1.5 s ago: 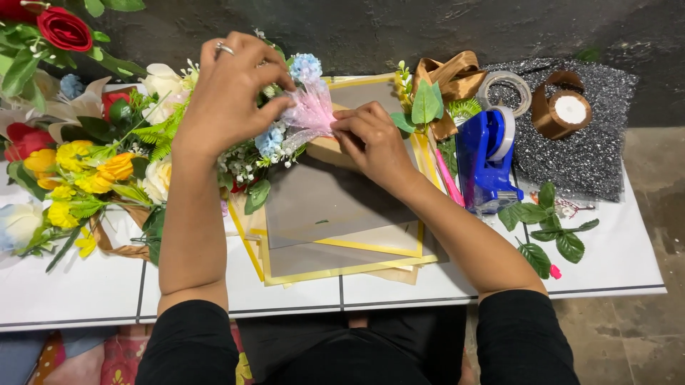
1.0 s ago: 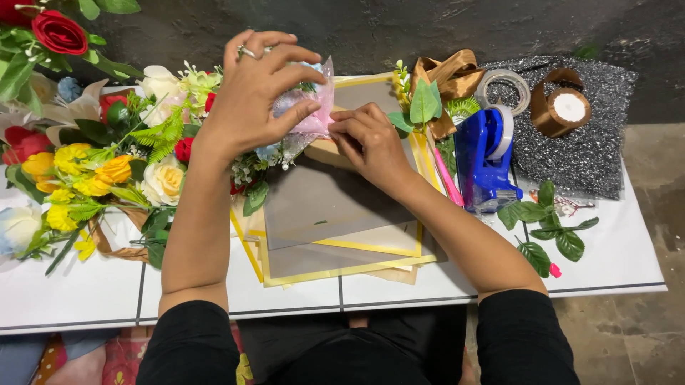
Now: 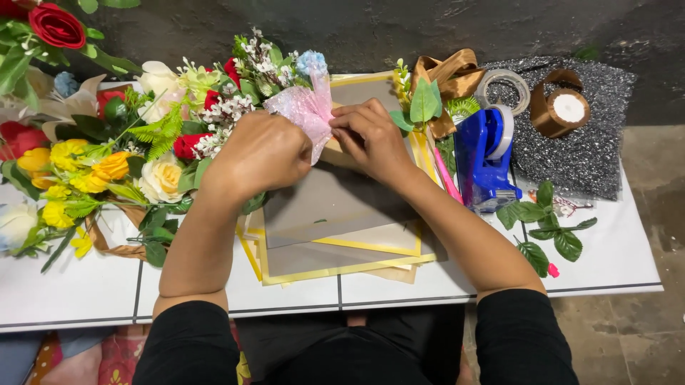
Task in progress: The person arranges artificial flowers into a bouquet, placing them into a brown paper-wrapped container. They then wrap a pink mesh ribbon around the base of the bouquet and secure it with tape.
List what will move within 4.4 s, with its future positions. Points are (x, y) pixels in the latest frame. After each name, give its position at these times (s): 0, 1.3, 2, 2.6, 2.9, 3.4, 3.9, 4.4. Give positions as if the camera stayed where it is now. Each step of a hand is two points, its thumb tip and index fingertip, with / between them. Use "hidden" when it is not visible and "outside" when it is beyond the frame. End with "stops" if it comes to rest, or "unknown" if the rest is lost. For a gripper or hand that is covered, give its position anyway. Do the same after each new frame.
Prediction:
left hand: (306, 165)/(294, 163) (314, 147)/(329, 106) (319, 100)/(316, 105) (310, 77)/(313, 75) (327, 134)/(328, 113) (325, 132)/(322, 116) (321, 119)/(318, 117) (319, 121)/(321, 119)
right hand: (335, 129)/(331, 126) (338, 134)/(335, 128) (336, 134)/(334, 128) (337, 134)/(333, 125) (336, 135)/(333, 125) (337, 134)/(334, 124) (352, 133)/(352, 126) (371, 117)/(365, 110)

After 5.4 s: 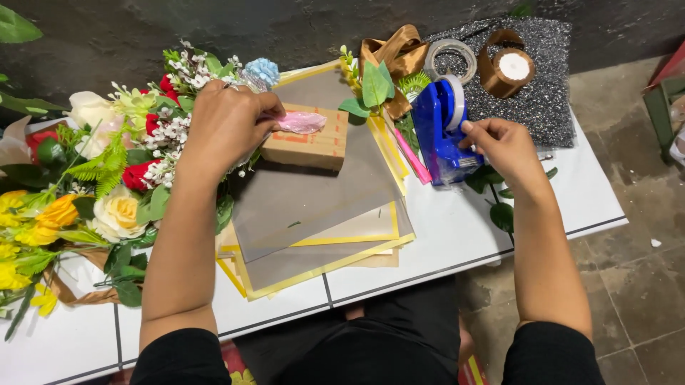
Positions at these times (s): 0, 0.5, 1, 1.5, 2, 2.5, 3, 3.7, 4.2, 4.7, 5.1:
left hand: (270, 126)/(273, 117) (271, 126)/(275, 118) (273, 126)/(272, 118) (272, 123)/(271, 115) (267, 120)/(267, 105) (265, 123)/(265, 107) (267, 124)/(267, 113) (269, 126)/(263, 109) (270, 130)/(267, 118) stops
right hand: (465, 126)/(464, 134) (466, 127)/(465, 133) (485, 173)/(484, 181) (442, 193)/(439, 200) (295, 133)/(298, 109) (284, 141)/(282, 125) (286, 141)/(280, 120) (277, 129)/(284, 126) (282, 126)/(289, 122) stops

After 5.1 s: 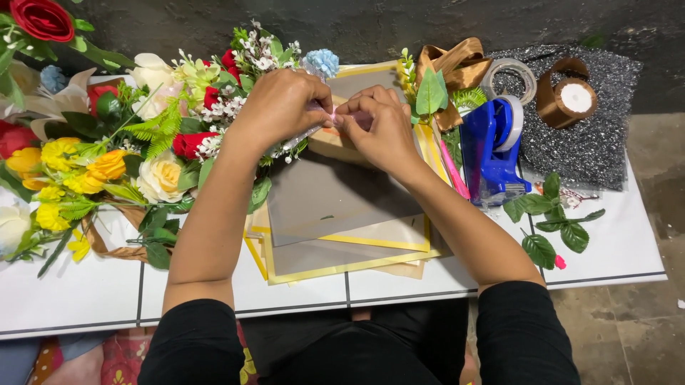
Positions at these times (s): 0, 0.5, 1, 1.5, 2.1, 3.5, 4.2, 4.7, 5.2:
left hand: (321, 121)/(322, 110) (314, 117)/(321, 110) (314, 120)/(320, 112) (316, 121)/(320, 113) (316, 119)/(327, 103) (339, 129)/(337, 91) (339, 136)/(336, 91) (324, 140)/(336, 88) (321, 135)/(320, 97)
right hand: (339, 120)/(342, 116) (331, 128)/(342, 117) (328, 141)/(342, 114) (324, 140)/(338, 106) (325, 139)/(345, 94) (512, 169)/(507, 174) (509, 207)/(502, 209) (453, 216)/(440, 217) (373, 115)/(345, 107)

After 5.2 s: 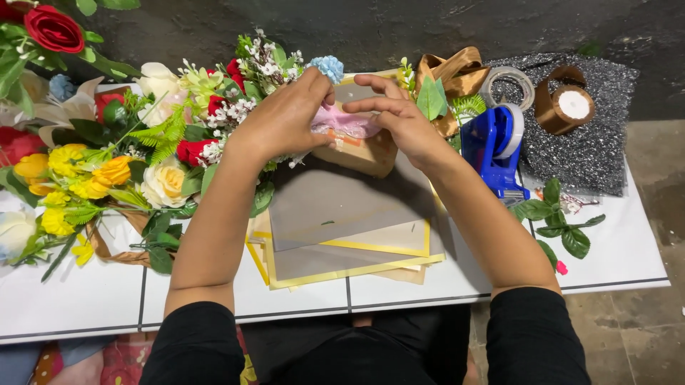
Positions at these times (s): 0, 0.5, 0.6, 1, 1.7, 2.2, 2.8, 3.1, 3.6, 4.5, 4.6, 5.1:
blue and white flower bouquet with pink mesh wrap: (272, 115) (271, 113) (271, 114) (272, 113) (273, 116) (274, 115) (274, 117) (282, 118) (281, 119) (283, 119) stops
small brown cardboard box: (355, 145) (355, 145) (355, 145) (355, 145) (355, 145) (355, 145) (355, 145) (355, 145) (355, 148) (359, 140) (361, 140) (366, 136)
left hand: (324, 141)/(323, 103) (323, 138)/(332, 111) (323, 138)/(334, 117) (326, 139)/(339, 120) (324, 141)/(337, 122) (326, 143)/(338, 116) (334, 131)/(337, 131) (331, 118)/(331, 102) (311, 134)/(317, 103) (292, 107)/(295, 87) (300, 126)/(308, 115) (294, 130)/(295, 116)
right hand: (375, 121)/(348, 113) (377, 123)/(347, 114) (377, 122)/(347, 113) (369, 126)/(349, 111) (354, 130)/(343, 104) (367, 123)/(365, 85) (511, 172)/(514, 172) (496, 166)/(499, 160) (349, 115)/(342, 95) (331, 130)/(317, 116) (345, 121)/(339, 101) (333, 124)/(335, 91)

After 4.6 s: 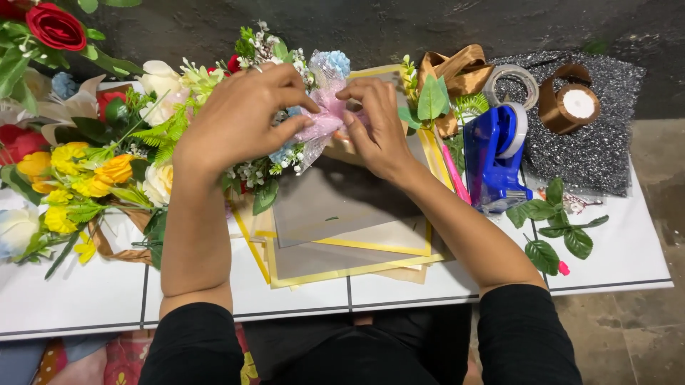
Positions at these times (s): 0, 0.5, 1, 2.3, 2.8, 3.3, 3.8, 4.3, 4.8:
left hand: (300, 122)/(308, 111) (294, 126)/(296, 112) (299, 132)/(297, 122) (302, 139)/(306, 133) (288, 130)/(292, 129) (283, 116)/(289, 111) (283, 120)/(290, 104) (303, 126)/(310, 92) (253, 83)/(273, 67)
right hand: (346, 117)/(340, 97) (334, 120)/(336, 86) (343, 121)/(334, 90) (328, 125)/(319, 90) (328, 127)/(324, 114) (323, 130)/(316, 104) (322, 130)/(316, 103) stops

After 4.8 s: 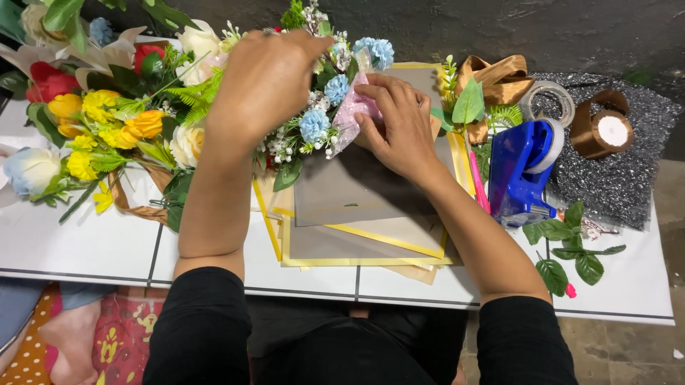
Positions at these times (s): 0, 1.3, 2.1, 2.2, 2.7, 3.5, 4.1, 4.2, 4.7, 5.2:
blue and white flower bouquet with pink mesh wrap: (323, 94) (323, 95) (327, 77) (338, 71) (361, 87) (373, 101) stops
small brown cardboard box: (394, 124) (392, 123) (405, 105) (404, 102) (426, 117) (434, 130) stops
yellow flower and fern bunch with pale mesh wrap: (177, 104) (177, 104) (177, 104) (177, 104) (177, 104) (177, 104) (189, 100) (190, 101) (169, 85) (173, 65)
left hand: (305, 57)/(327, 45) (295, 84)/(307, 68) (429, 144)/(426, 135) (439, 175)/(443, 169) (382, 205)/(378, 195) (277, 125)/(267, 118) (244, 94)/(221, 77) (245, 95)/(222, 78) (264, 76)/(243, 74) (273, 97)/(266, 87)
right hand: (356, 116)/(359, 90) (356, 121)/(375, 85) (390, 100)/(397, 56) (379, 121)/(411, 50) (403, 130)/(432, 70) (414, 139)/(442, 91) (408, 137)/(434, 93) stops

